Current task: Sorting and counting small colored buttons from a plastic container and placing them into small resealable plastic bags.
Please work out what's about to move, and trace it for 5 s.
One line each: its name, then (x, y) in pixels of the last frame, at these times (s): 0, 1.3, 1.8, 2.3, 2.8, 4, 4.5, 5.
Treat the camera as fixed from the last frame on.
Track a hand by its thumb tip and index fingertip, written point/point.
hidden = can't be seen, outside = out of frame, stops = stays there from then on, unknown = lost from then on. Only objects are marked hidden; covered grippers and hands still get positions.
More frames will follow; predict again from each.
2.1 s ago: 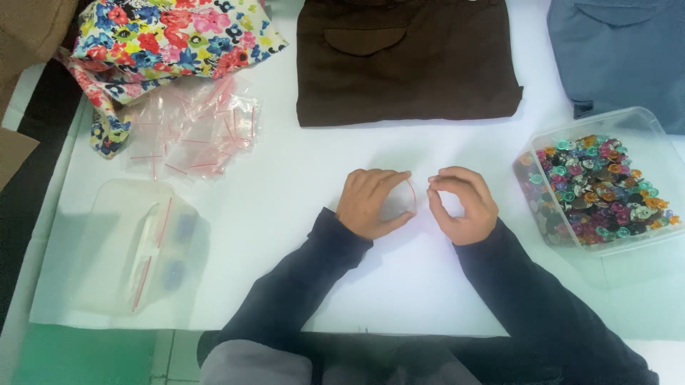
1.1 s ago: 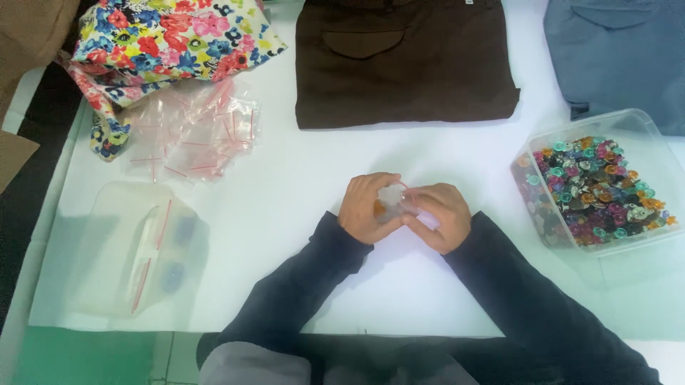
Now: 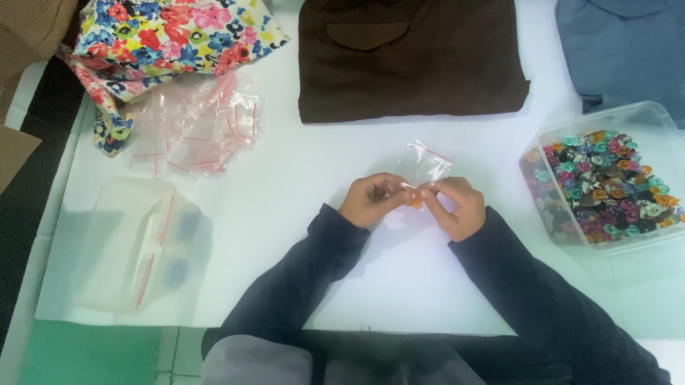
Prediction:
small resealable bag of orange buttons: (421, 176) (412, 190) (413, 185) (413, 177) (414, 174) (419, 174) (415, 189) (409, 206)
left hand: (412, 194)/(412, 186) (413, 210)/(407, 179) (414, 199)/(408, 195) (411, 195)/(410, 183) (412, 199)/(410, 180) (407, 188)/(411, 182) (401, 193)/(405, 180) (398, 195)/(399, 189)
right hand: (420, 191)/(419, 192) (416, 198)/(418, 190) (414, 195)/(419, 184) (416, 197)/(421, 180) (419, 196)/(423, 179) (432, 186)/(428, 181) (428, 187)/(424, 189) (431, 183)/(430, 184)

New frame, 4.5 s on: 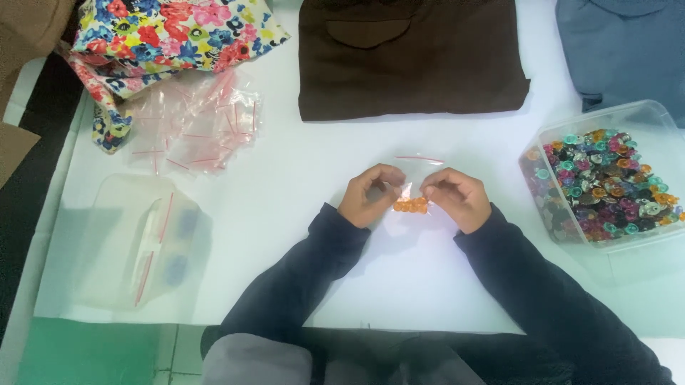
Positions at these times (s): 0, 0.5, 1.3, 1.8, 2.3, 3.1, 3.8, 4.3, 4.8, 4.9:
small resealable bag of orange buttons: (414, 186) (409, 203) (414, 203) (412, 207) (412, 213) (411, 219) (410, 219) (404, 220) (378, 237) (361, 238)
left hand: (401, 190)/(404, 177) (397, 192)/(399, 186) (400, 182)/(398, 183) (399, 184)/(399, 183) (408, 191)/(408, 189) (412, 196)/(412, 193) (407, 194)/(406, 193) (399, 196)/(398, 194) (370, 218)/(371, 212) (353, 219)/(354, 215)
right hand: (428, 184)/(424, 186) (430, 180)/(429, 181) (436, 176)/(436, 179) (427, 179)/(427, 181) (419, 187)/(420, 187) (417, 193)/(416, 194) (416, 188)/(415, 188) (406, 192)/(406, 189) (380, 206)/(378, 209) (365, 208)/(361, 211)

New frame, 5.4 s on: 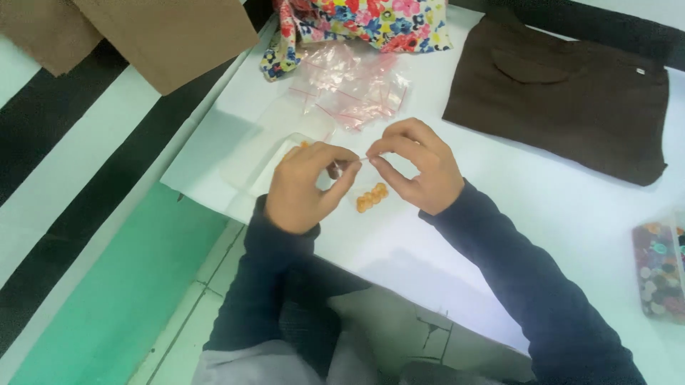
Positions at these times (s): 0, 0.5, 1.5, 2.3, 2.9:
small resealable bag of orange buttons: (367, 185) (253, 164) (276, 184) (282, 189) (276, 190)
left hand: (357, 166)/(357, 162) (246, 152)/(244, 149) (274, 185)/(269, 179) (280, 187)/(274, 187) (333, 219)/(325, 218)
right hand: (373, 155)/(369, 152) (303, 188)/(280, 164) (300, 176)/(296, 177) (304, 180)/(289, 171) (326, 189)/(326, 189)

